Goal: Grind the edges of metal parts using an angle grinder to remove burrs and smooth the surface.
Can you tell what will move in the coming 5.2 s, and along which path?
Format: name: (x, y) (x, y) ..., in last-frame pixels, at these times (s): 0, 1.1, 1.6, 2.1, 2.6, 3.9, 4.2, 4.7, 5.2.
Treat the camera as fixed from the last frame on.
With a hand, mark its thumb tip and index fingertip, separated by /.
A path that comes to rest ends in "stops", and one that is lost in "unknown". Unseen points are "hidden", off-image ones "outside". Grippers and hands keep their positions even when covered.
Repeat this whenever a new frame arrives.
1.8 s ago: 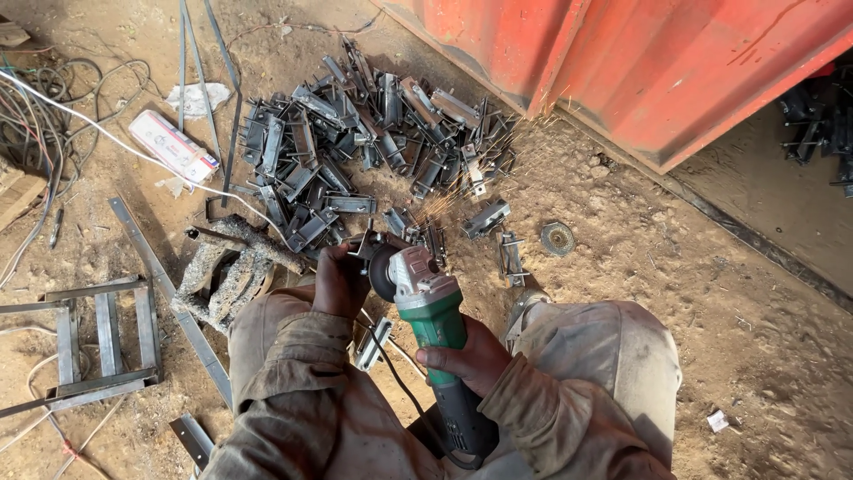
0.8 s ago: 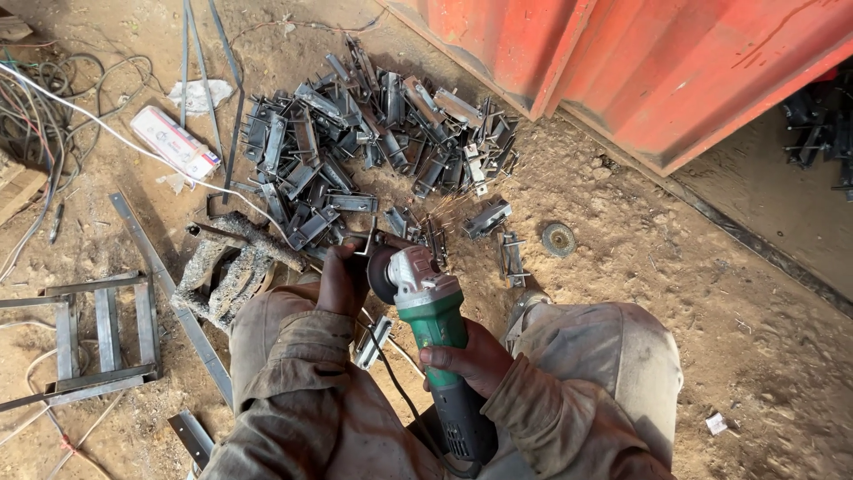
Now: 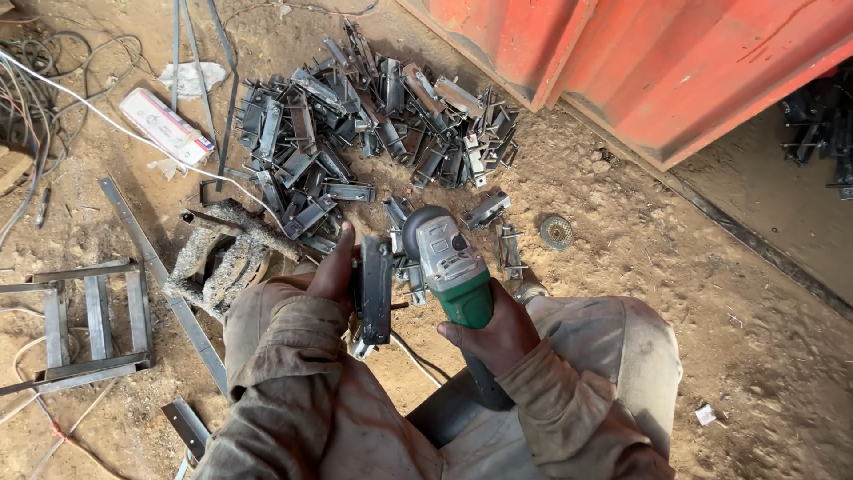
green angle grinder: (464, 296) (451, 295) (457, 310) (443, 326) (448, 317) (439, 329) stops
metal bracket with pins: (375, 288) (377, 305) (374, 289) (371, 280) (381, 285) (369, 281) (368, 282) (362, 273) (366, 280)
left hand: (347, 222)/(378, 250) (380, 239)/(378, 265) (348, 231)/(361, 254) (336, 220)/(342, 245) (350, 226)/(359, 243) (344, 224)/(362, 240) (347, 226)/(366, 236) (344, 227)/(362, 238) (336, 233)/(353, 231)
right hand: (434, 320)/(464, 289) (441, 332)/(468, 294) (428, 332)/(451, 300) (422, 345)/(428, 323) (423, 335)/(434, 315) (417, 351)/(423, 328) (415, 354)/(423, 330) (415, 361)/(420, 331) (417, 354)/(422, 318)

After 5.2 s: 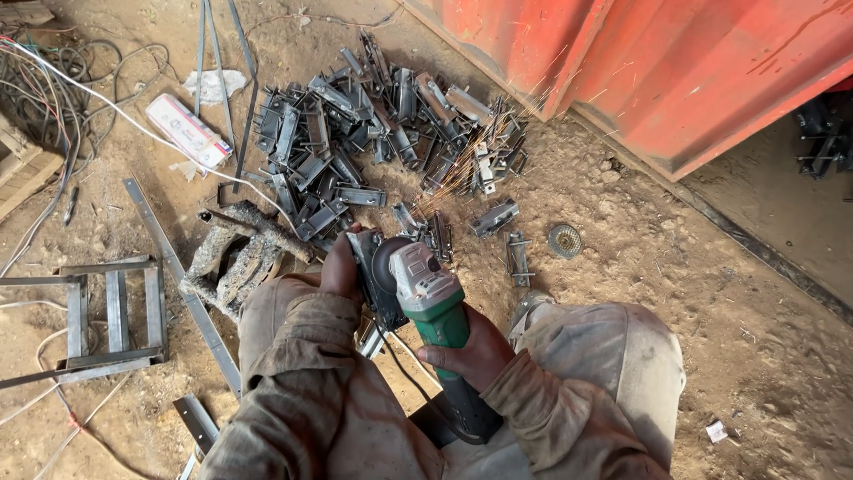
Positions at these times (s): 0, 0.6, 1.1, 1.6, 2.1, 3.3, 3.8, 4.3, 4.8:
green angle grinder: (441, 329) (452, 317) (454, 314) (445, 325) (445, 324) (440, 331) (442, 329) (440, 329) (450, 322)
metal bracket with pins: (373, 280) (379, 277) (379, 274) (368, 268) (371, 268) (346, 236) (370, 253) (372, 255) (340, 242)
left hand: (346, 233)/(362, 232) (345, 235)/(363, 227) (364, 220)/(380, 240) (335, 228)/(353, 239) (342, 227)/(353, 240) (301, 221)/(306, 222) (357, 234)/(359, 235) (360, 238)/(366, 237) (285, 223)/(313, 217)
right hand: (420, 351)/(426, 318) (430, 337)/(437, 312) (427, 330)/(450, 304) (417, 341)/(437, 316) (417, 340)/(435, 318) (422, 344)/(427, 333) (427, 344)/(428, 336) (423, 348)/(428, 342) (430, 335)/(438, 327)

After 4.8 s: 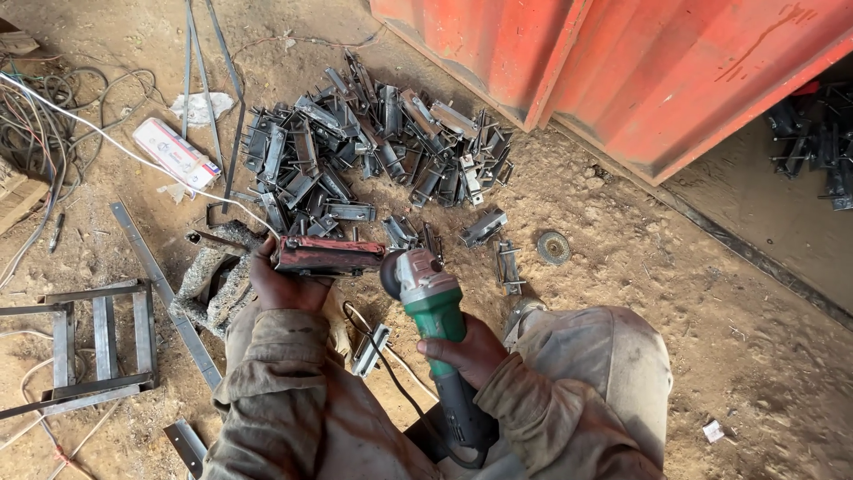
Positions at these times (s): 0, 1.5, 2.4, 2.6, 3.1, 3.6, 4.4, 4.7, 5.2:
green angle grinder: (440, 331) (424, 353) (422, 354) (420, 353) (423, 352) (426, 349) (419, 356) (426, 348) (428, 348)
metal bracket with pins: (328, 256) (313, 293) (333, 286) (331, 284) (329, 296) (341, 305) (332, 296) (331, 276) (323, 281)
left hand: (273, 240)/(300, 233) (264, 294)/(281, 296) (299, 290)/(310, 288) (308, 288)/(317, 287) (312, 289)/(320, 286) (323, 294)/(327, 291) (317, 292)/(329, 285) (286, 284)/(298, 286) (268, 291)/(284, 286)
right hand: (420, 345)/(428, 336) (397, 375)/(418, 344) (397, 376)/(416, 348) (391, 382)/(410, 350) (395, 377)/(411, 346) (398, 373)/(413, 338) (399, 383)/(405, 351) (400, 373)/(422, 342) (400, 370)/(426, 341)

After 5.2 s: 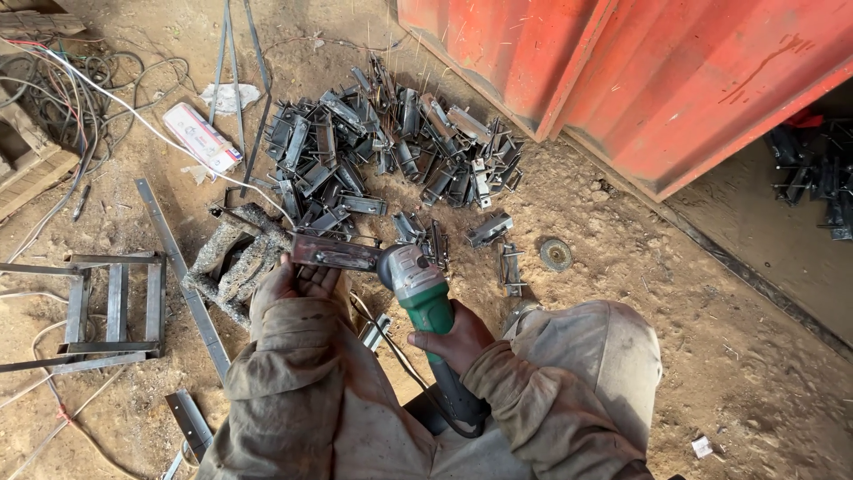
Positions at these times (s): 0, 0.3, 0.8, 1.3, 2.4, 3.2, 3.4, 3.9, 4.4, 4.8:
green angle grinder: (431, 320) (444, 309) (429, 320) (416, 339) (427, 329) (432, 325) (435, 325) (425, 336) (431, 331) (432, 326)
metal bracket with pins: (336, 253) (297, 307) (287, 331) (289, 340) (344, 254) (349, 254) (350, 252) (340, 248) (345, 252) (349, 256)
left hand: (285, 257)/(300, 254) (233, 321)/(251, 308) (257, 334)/(229, 305) (282, 354)/(256, 352) (307, 253)/(330, 257) (315, 252)/(330, 285) (318, 256)/(334, 283) (306, 251)/(334, 254) (311, 256)/(337, 263) (313, 255)/(334, 280)
right hand: (403, 335)/(428, 315) (414, 326)/(437, 307) (398, 341)/(421, 319) (390, 366)/(412, 337) (406, 351)/(409, 321) (412, 344)/(416, 324) (415, 344)/(419, 326) (407, 357)/(412, 339) (413, 350)/(419, 333) (415, 346)/(420, 332)

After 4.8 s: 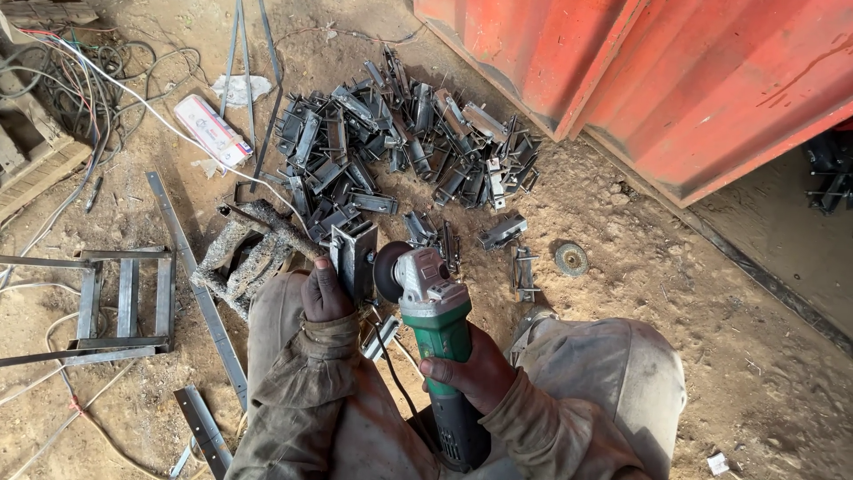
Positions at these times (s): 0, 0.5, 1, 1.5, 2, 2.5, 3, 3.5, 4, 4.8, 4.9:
green angle grinder: (441, 341) (439, 346) (433, 350) (440, 341) (456, 321) (460, 312) (469, 305) (464, 306) (518, 280) (569, 269) (569, 263)
metal bracket with pins: (356, 263) (353, 262) (340, 260) (363, 266) (388, 266) (394, 274) (406, 283) (402, 278) (356, 257) (431, 259) (438, 263)
left hand: (319, 262)/(341, 287) (319, 263)/(345, 276) (304, 257)/(337, 257) (328, 256)/(358, 270) (371, 264)/(373, 281) (377, 265)/(378, 282) (389, 272)/(388, 294) (387, 270)/(386, 288) (366, 252)/(363, 268) (430, 275)/(422, 267) (435, 273)/(430, 265)
right hand: (423, 364)/(429, 346) (419, 369)/(424, 348) (412, 372)/(417, 352) (422, 363)/(424, 345) (431, 338)/(447, 319) (430, 328)/(457, 304) (436, 315)/(460, 297) (436, 322)/(466, 301) (487, 284)/(509, 278) (534, 267)/(549, 270) (532, 263)/(548, 267)

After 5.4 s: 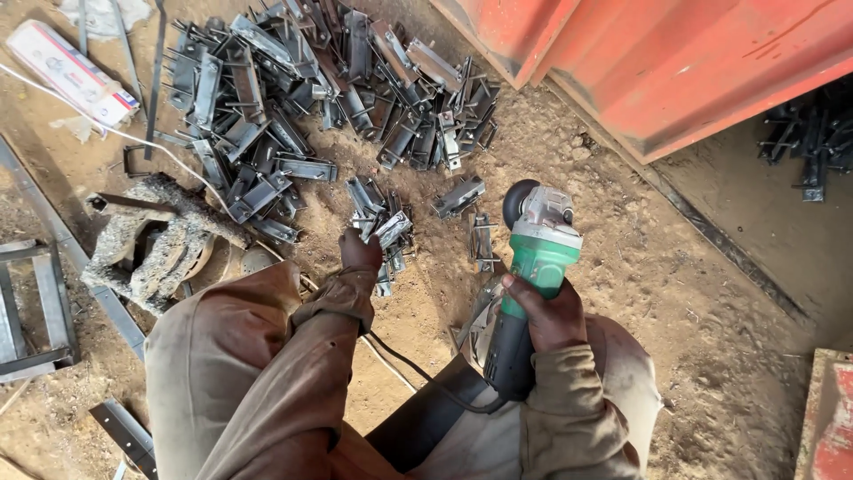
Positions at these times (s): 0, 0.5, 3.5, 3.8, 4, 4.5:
green angle grinder: (536, 275) (536, 278) (444, 271) (459, 274) (462, 290) (459, 317)
metal bracket with pins: (307, 168) (307, 168) (315, 177) (359, 195) (362, 253) (367, 264)
left hand: (377, 235)/(363, 233) (542, 403)/(512, 333) (310, 186)/(318, 176) (348, 212)/(351, 209) (355, 249)/(359, 259) (362, 270)/(357, 276)
right hand: (495, 276)/(511, 278) (493, 279)/(518, 276) (453, 267)/(448, 270) (435, 291)/(448, 281) (438, 301)/(455, 283) (430, 336)/(452, 312)

